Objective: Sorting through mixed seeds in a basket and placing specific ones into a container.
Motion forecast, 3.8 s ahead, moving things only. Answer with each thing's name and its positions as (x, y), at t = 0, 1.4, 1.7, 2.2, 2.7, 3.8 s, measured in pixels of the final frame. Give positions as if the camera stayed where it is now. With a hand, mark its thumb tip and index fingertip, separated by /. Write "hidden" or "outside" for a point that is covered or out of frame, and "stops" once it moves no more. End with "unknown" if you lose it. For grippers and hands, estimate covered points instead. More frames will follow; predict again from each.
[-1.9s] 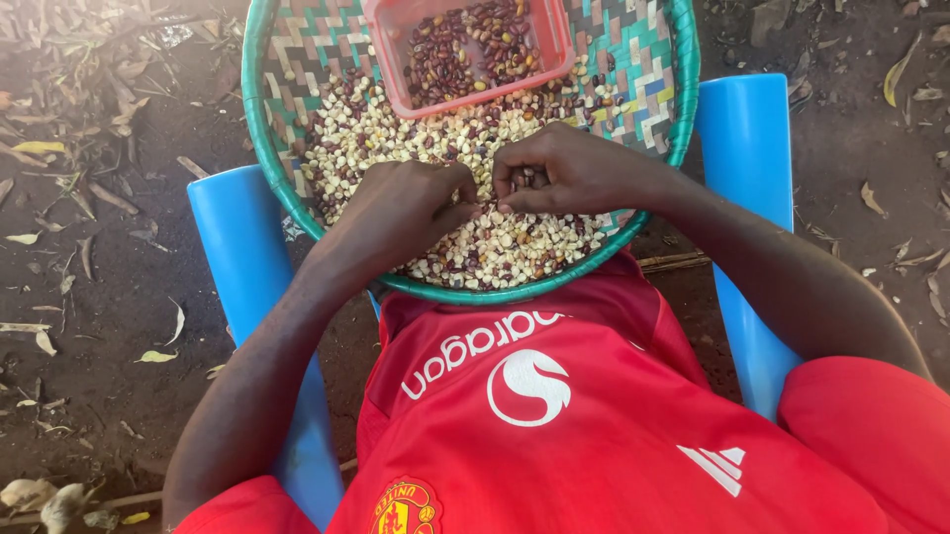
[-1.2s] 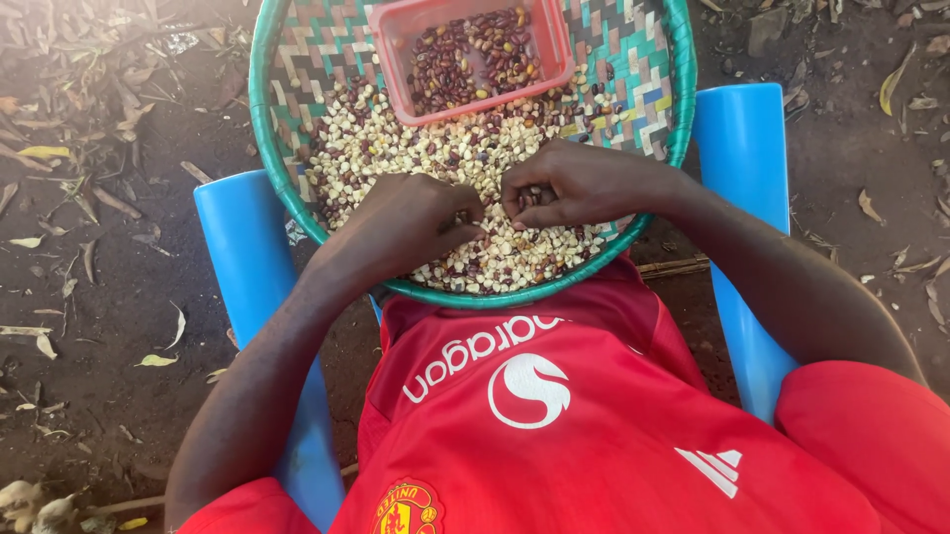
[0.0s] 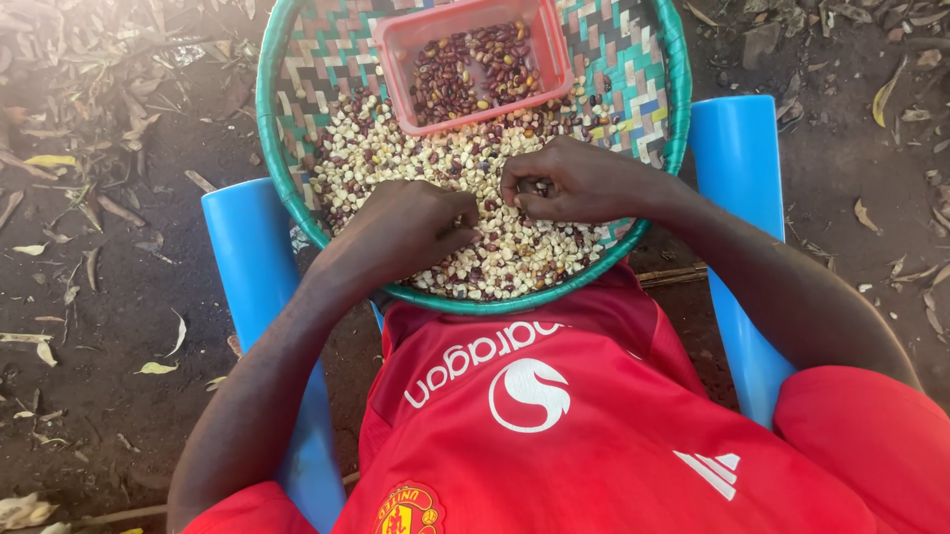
handful of dark red beans: (537, 187) (523, 206) (524, 200) (542, 170) (516, 197) (533, 203)
left hand: (466, 240)/(462, 229) (466, 231)/(460, 220) (468, 209)/(459, 208) (453, 179)/(463, 200) (461, 182)/(473, 203) (461, 188)/(465, 188)
right hand: (522, 202)/(513, 202) (505, 230)/(506, 228) (504, 223)/(505, 218) (512, 179)/(509, 181) (501, 213)/(483, 200) (518, 230)/(520, 224)

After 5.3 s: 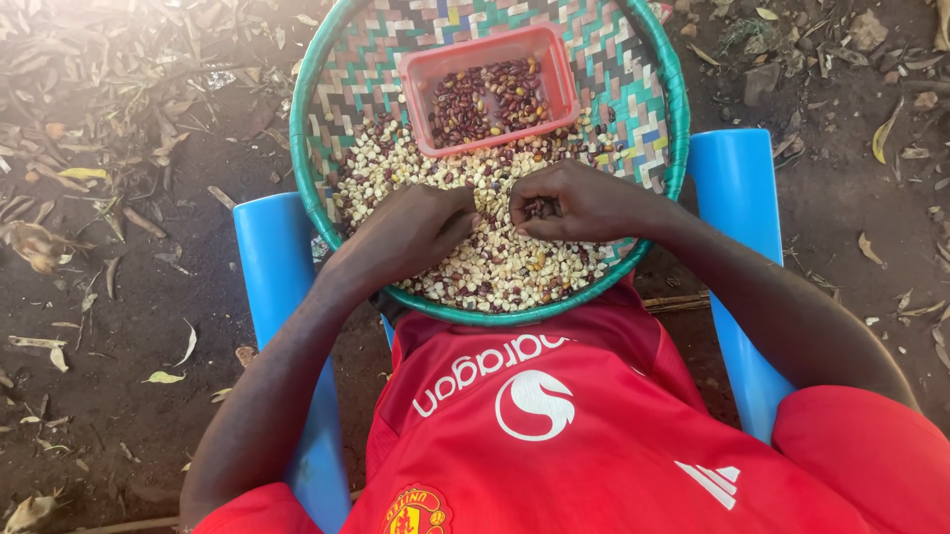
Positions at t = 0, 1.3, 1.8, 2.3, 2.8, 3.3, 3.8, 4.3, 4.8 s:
handful of dark red beans: (542, 209) (532, 216) (529, 222) (532, 216) (526, 220) (527, 217) (519, 223) (528, 217) (524, 215)
left hand: (468, 217)/(466, 221) (473, 236)/(477, 225) (478, 249)/(477, 239) (476, 235)/(469, 225) (474, 245)/(476, 235) (478, 250)/(477, 241) (473, 249)/(468, 236) (469, 236)/(466, 229) (471, 239)/(470, 227)
right hand: (519, 229)/(518, 225) (515, 230)/(511, 232) (512, 246)/(514, 240) (508, 236)/(512, 236) (506, 240)/(496, 227) (505, 237)/(496, 222) (501, 242)/(484, 220) (508, 240)/(506, 235) (508, 231)/(496, 217)

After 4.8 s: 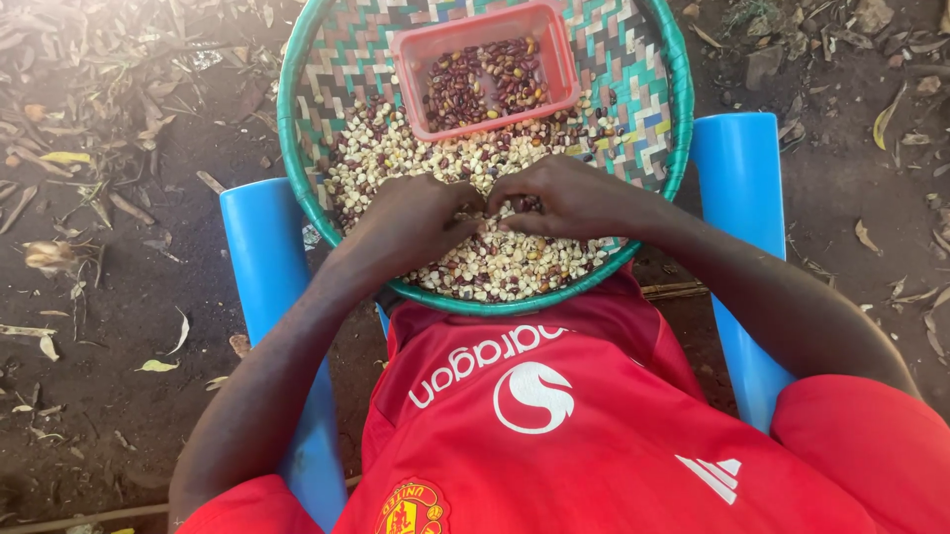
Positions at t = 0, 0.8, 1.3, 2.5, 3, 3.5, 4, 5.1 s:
handful of dark red beans: (524, 205) (560, 204) (547, 197) (543, 200) (541, 212) (542, 208) (538, 210) (536, 194)
left hand: (469, 229)/(468, 217) (480, 212)/(464, 221) (481, 221)/(480, 223) (487, 243)/(476, 234) (474, 219)/(479, 212) (479, 210)/(477, 206) (475, 233)/(481, 224) (471, 224)/(472, 214)
right hand: (508, 221)/(495, 207) (541, 234)/(542, 223) (540, 212)/(524, 208) (521, 218)/(516, 211) (524, 240)/(522, 231) (516, 240)/(516, 233) (516, 237)/(512, 232) (514, 210)/(513, 209)

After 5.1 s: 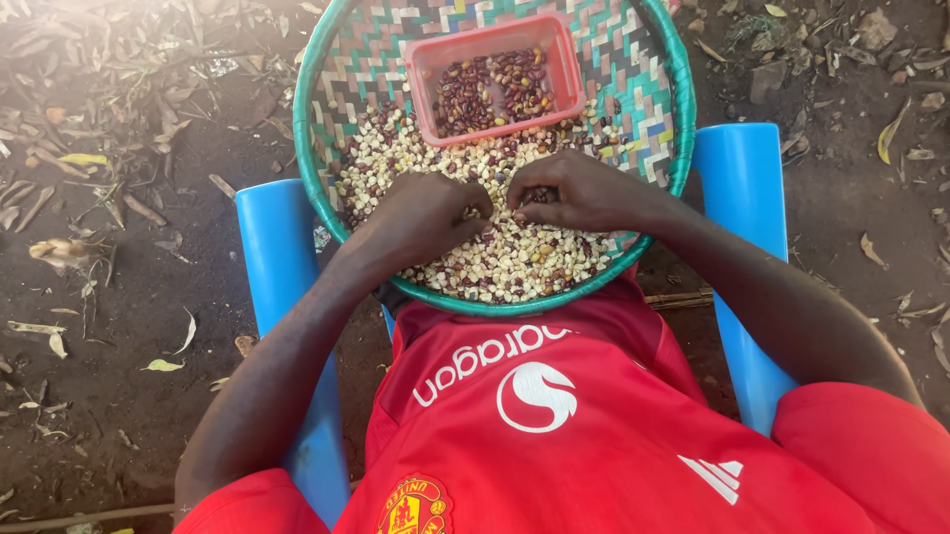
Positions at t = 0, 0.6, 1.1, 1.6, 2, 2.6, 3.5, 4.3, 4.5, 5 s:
left hand: (476, 225)/(477, 215) (483, 203)/(469, 210) (486, 224)/(486, 218) (484, 242)/(482, 234) (485, 238)/(483, 225) (482, 242)/(487, 227) (492, 229)/(483, 226) (487, 209)/(489, 207) (483, 203)/(487, 203) (479, 210)/(481, 207)
right hand: (519, 211)/(517, 210) (520, 232)/(517, 229) (531, 235)/(528, 233) (527, 231)/(523, 229) (527, 235)/(526, 236) (525, 241)/(524, 234) (524, 207)/(523, 212) (524, 237)/(524, 238) (532, 217)/(529, 224) (527, 212)/(519, 210)

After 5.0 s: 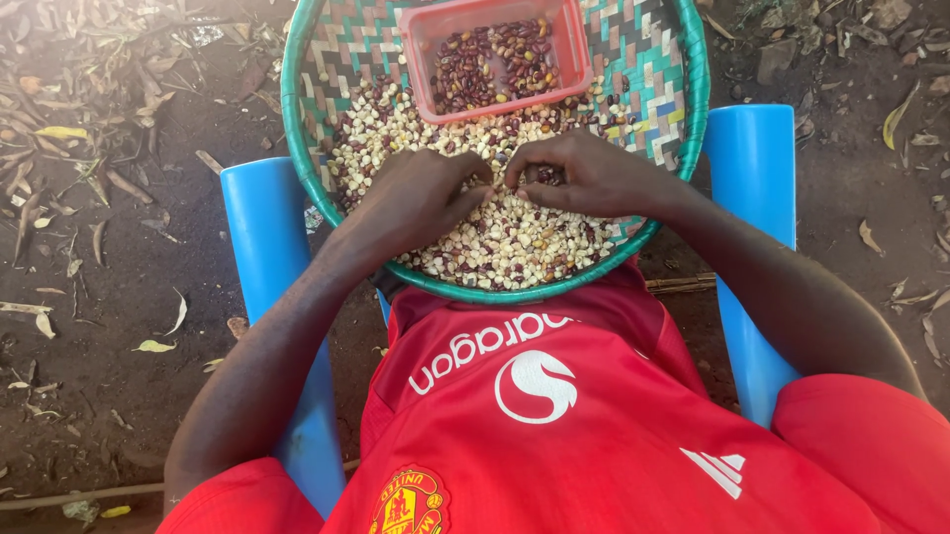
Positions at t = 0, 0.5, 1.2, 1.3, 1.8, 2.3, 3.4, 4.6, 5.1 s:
handful of dark red beans: (545, 175) (545, 194) (552, 163) (553, 170) (557, 172) (546, 199) (539, 208) (558, 190) (561, 159)
left hand: (478, 190)/(480, 186) (482, 222)/(483, 209) (472, 211)/(473, 195) (472, 220)/(475, 207) (469, 236)/(474, 224) (471, 239)/(476, 229) (487, 179)/(475, 197) (480, 220)/(490, 208) (470, 181)/(484, 183)
right hand: (528, 192)/(520, 190) (519, 220)/(515, 215) (528, 173)/(527, 176) (531, 177)/(526, 183) (533, 190)/(532, 193) (523, 225)/(521, 221) (515, 235)/(522, 236) (539, 213)/(533, 209) (539, 168)/(532, 175)

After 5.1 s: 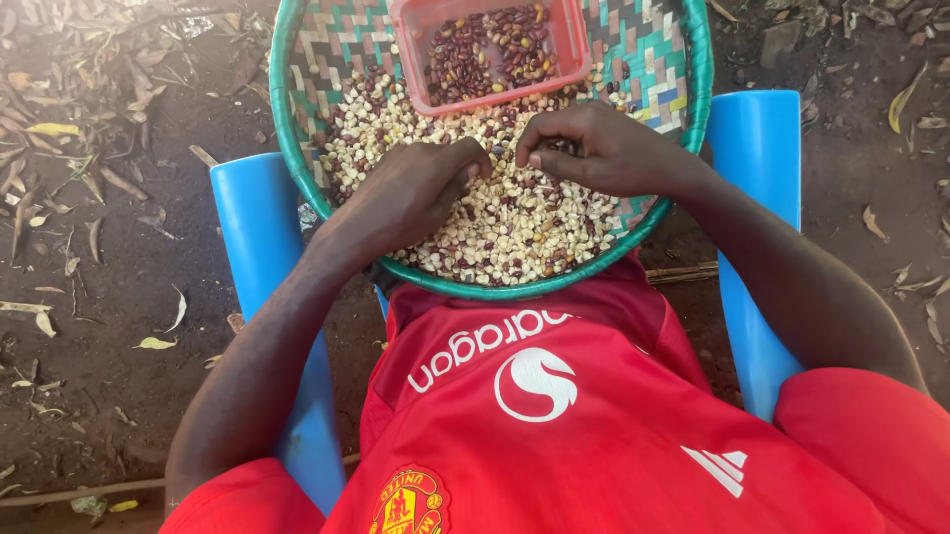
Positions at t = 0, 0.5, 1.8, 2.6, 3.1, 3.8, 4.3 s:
handful of dark red beans: (560, 147) (542, 171) (541, 179) (543, 159) (541, 169) (544, 151) (545, 138)
left hand: (466, 172)/(480, 173) (481, 192)/(490, 168) (484, 211)/(487, 188) (485, 204)/(489, 185) (491, 199)/(477, 191) (483, 178)/(483, 182) (455, 166)/(468, 165)
right hand: (537, 156)/(530, 164) (527, 188)/(516, 178) (520, 204)/(514, 199) (520, 166)/(514, 175) (518, 197)/(518, 200) (540, 174)/(526, 171) (522, 155)/(512, 151)

